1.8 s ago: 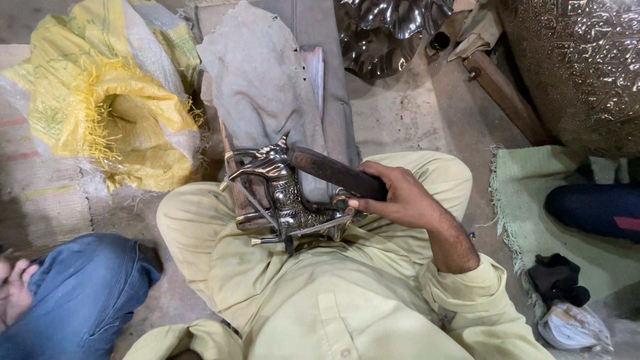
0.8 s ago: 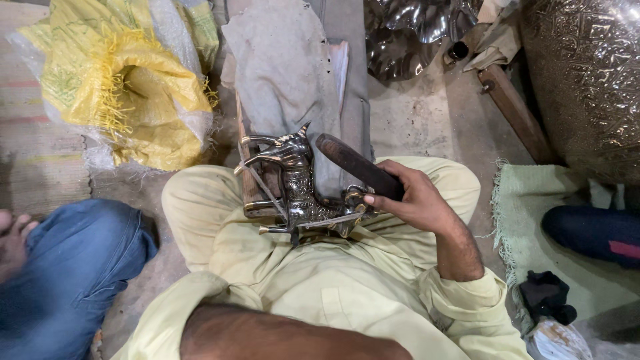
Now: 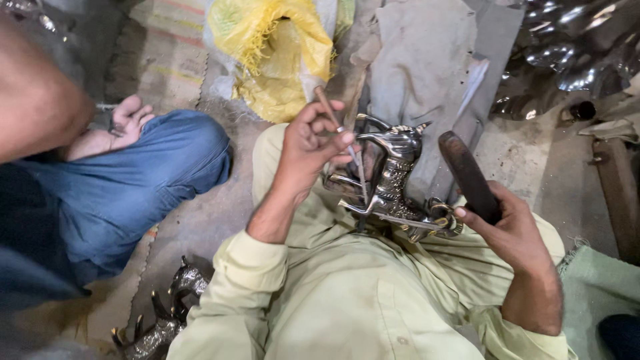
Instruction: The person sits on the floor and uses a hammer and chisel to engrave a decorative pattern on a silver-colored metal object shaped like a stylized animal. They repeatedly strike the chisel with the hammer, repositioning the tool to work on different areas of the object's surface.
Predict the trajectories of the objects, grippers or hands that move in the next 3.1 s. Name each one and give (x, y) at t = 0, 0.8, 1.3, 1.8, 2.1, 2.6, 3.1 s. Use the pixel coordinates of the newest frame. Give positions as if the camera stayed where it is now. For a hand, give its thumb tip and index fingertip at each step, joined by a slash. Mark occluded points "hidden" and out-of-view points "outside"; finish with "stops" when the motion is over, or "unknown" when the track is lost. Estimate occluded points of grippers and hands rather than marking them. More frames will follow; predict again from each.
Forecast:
dark wooden mallet stick: (472, 180) (482, 123) (506, 72) (580, 68) (506, 84) (475, 64) (489, 72)
thin metal chisel with brown handle: (336, 121) (386, 107) (407, 108) (421, 119) (409, 117) (396, 119) (364, 112)
left hand: (349, 135)/(340, 104) (393, 124)/(383, 102) (405, 129)/(401, 104) (413, 140)/(419, 111) (408, 133)/(406, 111) (398, 133)/(388, 113) (379, 123)/(366, 105)
right hand: (459, 213)/(467, 200) (481, 163)/(493, 133) (557, 99)/(540, 59) (557, 125)/(562, 97) (553, 114)/(549, 81) (517, 87)/(503, 46) (502, 107)/(511, 77)

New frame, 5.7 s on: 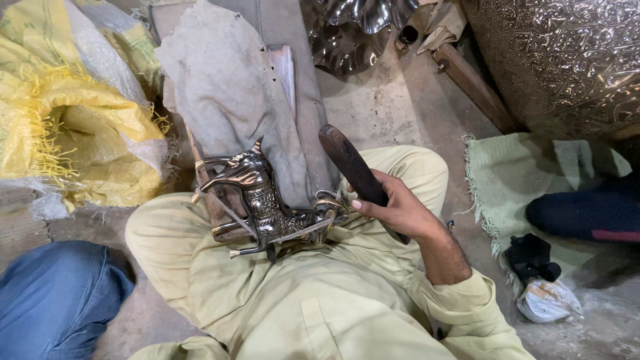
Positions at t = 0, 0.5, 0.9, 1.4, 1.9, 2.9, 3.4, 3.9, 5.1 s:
dark wooden mallet stick: (362, 180) (363, 182) (360, 167) (319, 112) (282, 80) (292, 64) (267, 80) (260, 95) (319, 59)
thin metal chisel with brown handle: hidden hidden (168, 174) (214, 143) (224, 151) (234, 147) (223, 149) (227, 160) (206, 158)
left hand: outside (230, 228)/(230, 206) (199, 188)/(176, 159) (233, 159)/(218, 142) (237, 164)/(218, 150) (245, 164)/(229, 148) (241, 164)/(223, 154) (240, 168)/(225, 162) (231, 167)/(210, 153)
right hand: (353, 206)/(351, 188) (353, 206)/(352, 191) (354, 192)/(349, 173) (331, 149)/(327, 119) (317, 97)/(292, 60) (338, 91)/(314, 60) (308, 69)/(284, 38) (308, 82)/(266, 52) (342, 102)/(338, 77)

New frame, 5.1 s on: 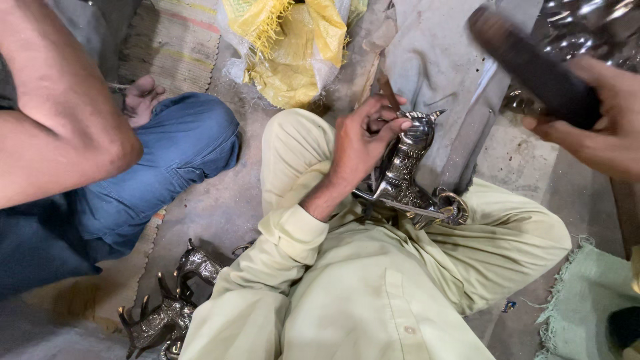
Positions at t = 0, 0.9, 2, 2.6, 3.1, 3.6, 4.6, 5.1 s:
dark wooden mallet stick: (545, 78) (480, 43) (538, 121) (492, 89) (478, 66) (513, 53) (543, 100) (499, 43)
thin metal chisel with brown handle: (394, 103) (390, 111) (436, 130) (402, 115) (392, 115) (419, 113) (403, 117) (399, 120)
left hand: (407, 122)/(399, 101) (408, 126)/(396, 114) (428, 139)/(437, 118) (410, 130)/(403, 115) (411, 131)/(400, 116) (417, 129)/(418, 112) (415, 132)/(411, 115) (412, 133)/(402, 118)
right hand: (536, 128)/(549, 104) (515, 71)/(497, 23) (575, 146)/(578, 112) (524, 106)/(520, 63) (528, 76)/(509, 35) (562, 74)/(542, 35) (568, 122)/(573, 92) (533, 62)/(525, 34)

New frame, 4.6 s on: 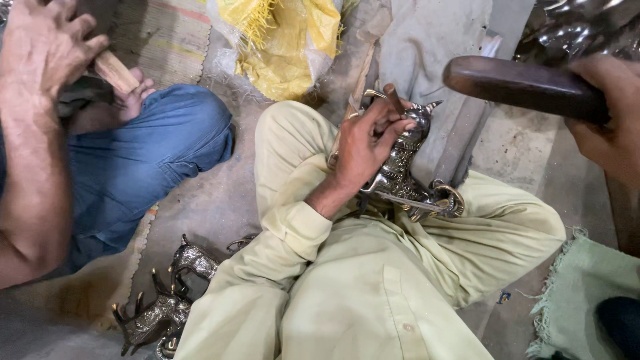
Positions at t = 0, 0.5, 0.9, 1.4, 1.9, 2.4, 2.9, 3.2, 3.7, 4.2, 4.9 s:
dark wooden mallet stick: (540, 88) (496, 26) (486, 45) (508, 18) (517, 87) (558, 85) (550, 79) (484, 79) (544, 53) (563, 108) (539, 153)
thin metal chisel with brown handle: (398, 106) (394, 110) (399, 103) (410, 107) (412, 103) (439, 115) (406, 105) (404, 113) (432, 101) (445, 114) (451, 106)
left hand: (410, 122)/(406, 104) (407, 123)/(397, 108) (413, 121)/(403, 109) (417, 121)/(410, 105) (421, 124)/(414, 104) (426, 135)/(440, 110) (418, 122)/(410, 106) (422, 122)/(408, 110) (429, 121)/(429, 105) (437, 132)/(442, 111) (442, 123)/(450, 103)
right hand: (565, 110)/(571, 79) (531, 46)/(523, 16) (537, 62)/(515, 18) (556, 54)/(544, 12) (555, 104)/(550, 64) (588, 110)/(586, 73) (584, 99)/(593, 72) (552, 73)/(543, 45) (590, 94)/(572, 54) (590, 122)/(598, 108) (554, 181)/(565, 155)

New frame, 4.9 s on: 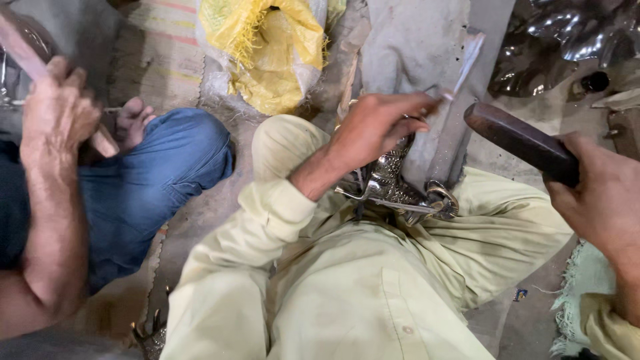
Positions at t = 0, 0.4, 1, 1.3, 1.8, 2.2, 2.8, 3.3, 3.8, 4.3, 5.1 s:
dark wooden mallet stick: (530, 146) (535, 85) (526, 77) (578, 84) (557, 142) (541, 159) (513, 97) (533, 88) (579, 91) (604, 128) (577, 102)
thin metal chisel with brown handle: (430, 108) (400, 108) (429, 111) (433, 113) (452, 130) (409, 93) (402, 120) (425, 119) (443, 113) (454, 107) (432, 126)
left hand: (423, 126)/(428, 106) (412, 124)/(398, 112) (427, 131)/(421, 111) (427, 130)/(428, 110) (432, 140)/(443, 125) (418, 117)/(414, 96) (411, 131)/(404, 118) (419, 133)/(422, 116) (432, 130)/(436, 112) (438, 126)/(447, 108) (428, 139)/(427, 122)
right hand: (548, 173)/(557, 146) (543, 100)/(557, 77) (572, 95)/(566, 62) (576, 117)/(577, 85) (552, 153)/(576, 138) (511, 178)/(527, 155) (552, 115)/(547, 75) (565, 106)/(555, 69) (563, 117)/(574, 85) (537, 142)/(556, 132) (550, 126)/(562, 96)

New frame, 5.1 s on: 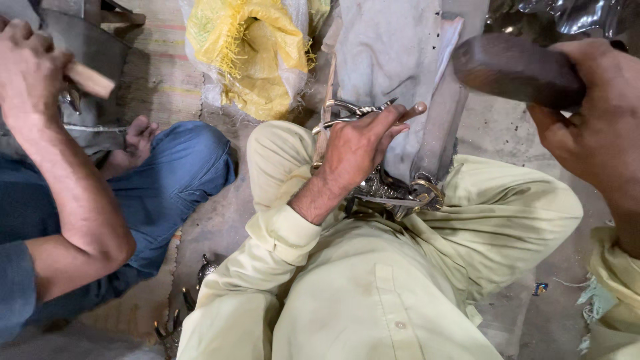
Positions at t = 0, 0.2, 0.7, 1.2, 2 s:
dark wooden mallet stick: (535, 76) (507, 92) (497, 126) (472, 169) (466, 184)
thin metal chisel with brown handle: (406, 116) (388, 102) (377, 137) (313, 223) (231, 213)
left hand: (403, 129)/(400, 112) (397, 117)/(391, 97) (379, 146)/(376, 138) (321, 217)/(308, 197) (247, 225)/(248, 205)
right hand: (528, 104)/(534, 70) (527, 109)/(534, 74) (473, 162)/(481, 140) (473, 197)/(491, 159) (398, 258)/(403, 248)

